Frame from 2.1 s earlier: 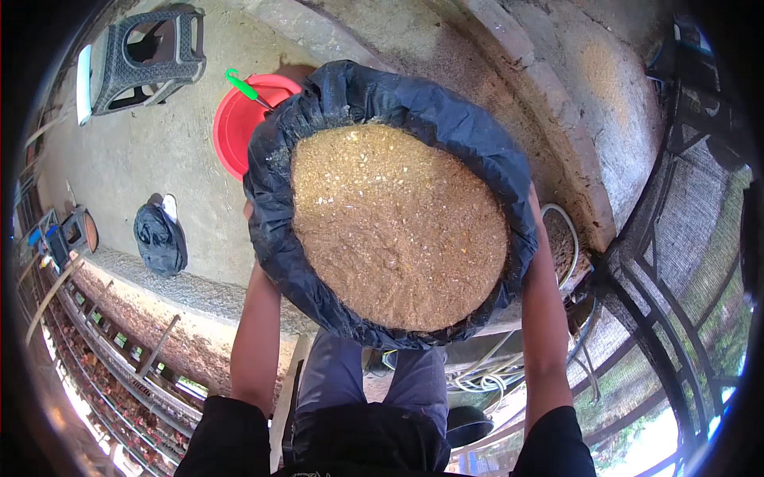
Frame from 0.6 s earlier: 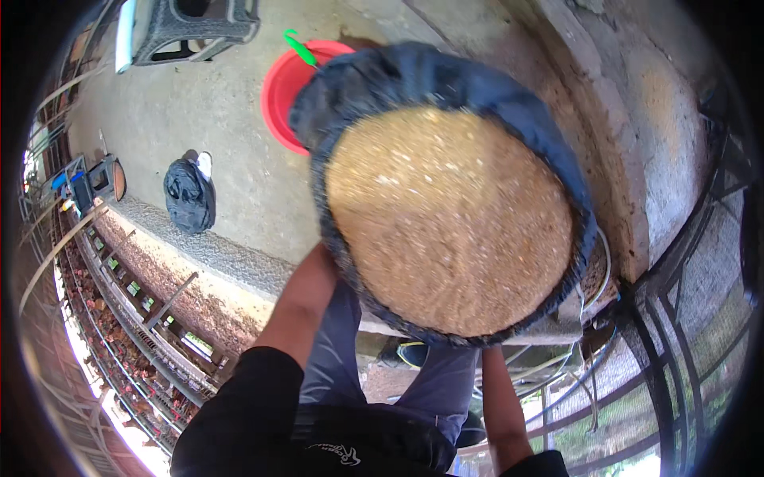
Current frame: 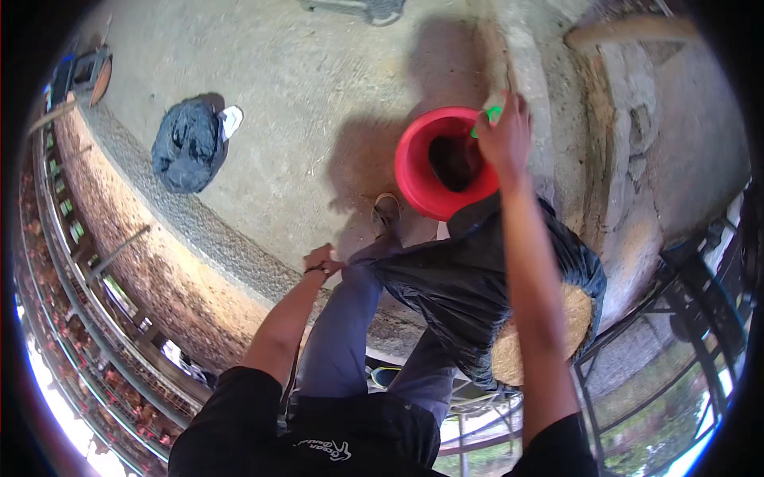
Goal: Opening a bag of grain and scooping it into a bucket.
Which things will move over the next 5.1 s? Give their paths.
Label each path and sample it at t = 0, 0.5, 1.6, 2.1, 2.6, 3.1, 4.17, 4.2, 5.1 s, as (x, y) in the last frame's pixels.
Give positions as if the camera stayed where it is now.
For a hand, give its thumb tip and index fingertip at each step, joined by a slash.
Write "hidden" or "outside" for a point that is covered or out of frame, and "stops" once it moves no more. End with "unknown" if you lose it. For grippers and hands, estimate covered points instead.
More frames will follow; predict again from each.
black bag of grain: (495, 292) (497, 290) (501, 285) (495, 286) (536, 314) stops
metal saucepan with green handle: (460, 155) (445, 162) (641, 215) (617, 380) (562, 369) (536, 369) (516, 320) (517, 321) (488, 196)
left hand: (345, 266)/(330, 250) (506, 229)/(510, 211) (486, 189)/(483, 197) (415, 225)/(412, 223) (527, 323)/(532, 313) (553, 328)/(569, 314) (564, 361)/(573, 347) (565, 356)/(574, 342) (474, 185)/(508, 204)
right hand: (484, 109)/(507, 87) (454, 154)/(462, 149) (607, 350)/(595, 319) (550, 408)/(556, 401) (557, 422)/(536, 415) (529, 408)/(509, 403) (537, 383)/(519, 398) (538, 384)/(520, 399) (484, 266)/(488, 259)

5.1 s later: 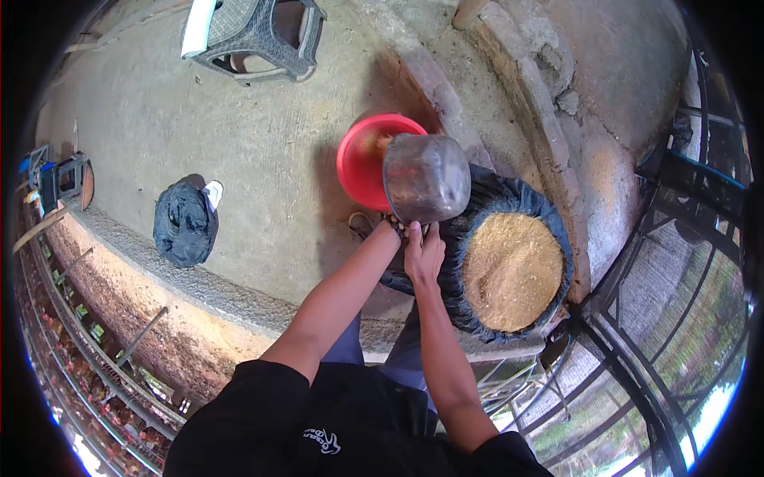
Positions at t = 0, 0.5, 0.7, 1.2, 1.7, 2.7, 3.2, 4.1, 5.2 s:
metal saucepan with green handle: (425, 179) (522, 275) (551, 317) (532, 271) (535, 289) (421, 204) (551, 315) (531, 297) (432, 212)
left hand: (399, 172)/(432, 175) (359, 176)/(383, 182) (384, 185)/(395, 189) (506, 248)/(507, 233) (554, 305)/(556, 270) (412, 197)/(425, 190) (366, 160)/(357, 173) (524, 294)/(533, 271) (395, 184)/(434, 194)
right hand: (416, 222)/(427, 221) (483, 299)/(489, 295) (522, 339)/(513, 345) (508, 290)/(501, 298) (512, 311)/(513, 324) (408, 233)/(421, 229) (524, 332)/(541, 342) (507, 315)/(510, 327) (411, 234)/(436, 231)

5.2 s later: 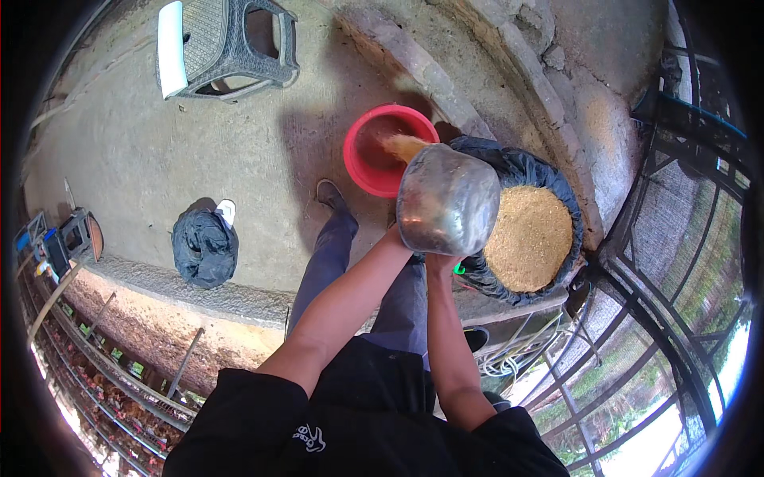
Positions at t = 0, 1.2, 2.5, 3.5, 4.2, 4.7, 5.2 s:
metal saucepan with green handle: (448, 200) (532, 270) (547, 277) (468, 209) (470, 220) (551, 231) (515, 217)
left hand: (408, 178)/(445, 180) (464, 199)/(462, 191) (489, 191)/(486, 177) (407, 190)/(442, 195) (374, 168)/(404, 174) (467, 170)/(468, 165) (496, 197)/(493, 183)
right hand: (432, 224)/(454, 217) (518, 301)/(526, 299) (526, 297)/(529, 311) (439, 237)/(447, 229) (442, 245)/(468, 237) (522, 252)/(542, 260) (504, 254)/(508, 242)

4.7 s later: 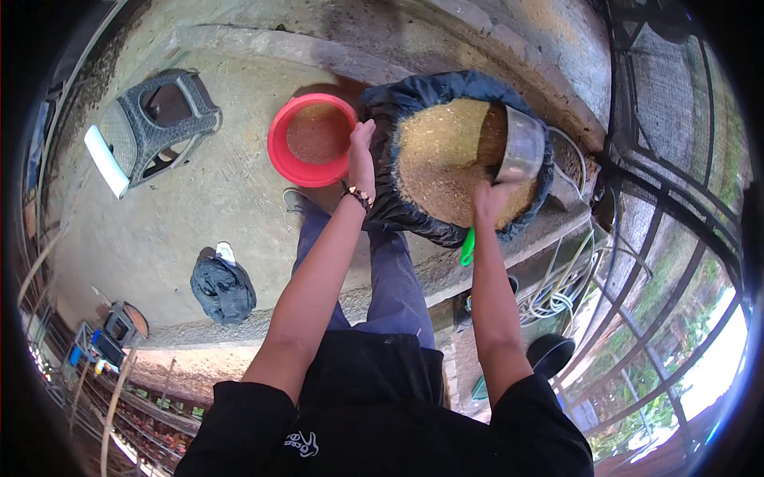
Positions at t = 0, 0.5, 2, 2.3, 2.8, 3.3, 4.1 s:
metal saucepan with green handle: (513, 145) (461, 148) (364, 169) (336, 171) (502, 165) (468, 154) (515, 170)
left hand: (355, 127)/(368, 120) (394, 139)/(394, 125) (319, 173)/(366, 173) (313, 168)/(334, 161) (298, 162)/(329, 160) (358, 167)/(368, 165) (414, 168)/(421, 160)
right hand: (486, 183)/(518, 183) (463, 193)/(466, 178) (354, 210)/(390, 192) (334, 207)/(372, 191) (501, 202)/(551, 189) (465, 196)/(502, 175) (512, 213)/(512, 215)

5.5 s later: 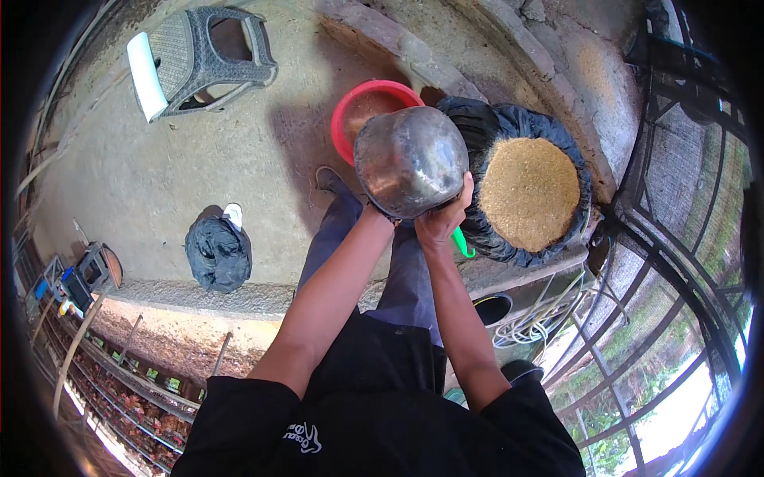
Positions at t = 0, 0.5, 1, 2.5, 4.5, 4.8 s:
metal saucepan with green handle: (411, 162) (572, 203) (526, 166) (497, 181) (505, 184) (525, 196)
left hand: (391, 150)/(411, 142) (437, 139)/(449, 141) (472, 149)/(469, 145) (411, 173)/(452, 181) (467, 162)/(464, 160) (479, 166)/(473, 155)
right hand: (420, 187)/(474, 175) (550, 224)/(585, 234) (515, 196)/(546, 183) (465, 221)/(505, 202) (503, 219)/(513, 202) (530, 230)/(531, 229)

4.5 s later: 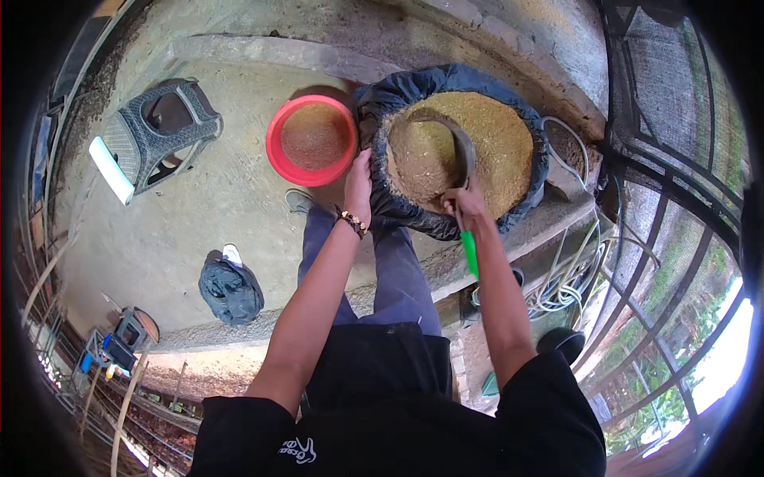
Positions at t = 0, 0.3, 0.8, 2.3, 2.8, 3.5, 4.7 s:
metal saucepan with green handle: (442, 155) (466, 161) (458, 166) (506, 139) (437, 145) (480, 175) (361, 166)
left hand: (365, 152)/(374, 148) (371, 153)/(371, 142) (363, 179)/(411, 183) (325, 158)/(347, 157) (353, 156)/(362, 156) (387, 177)/(415, 179) (285, 163)/(321, 148)
right hand: (449, 193)/(460, 171) (484, 196)/(485, 195) (441, 217)/(445, 220) (473, 165)/(521, 179) (440, 180)/(452, 166) (479, 226)/(486, 232) (370, 197)/(428, 192)

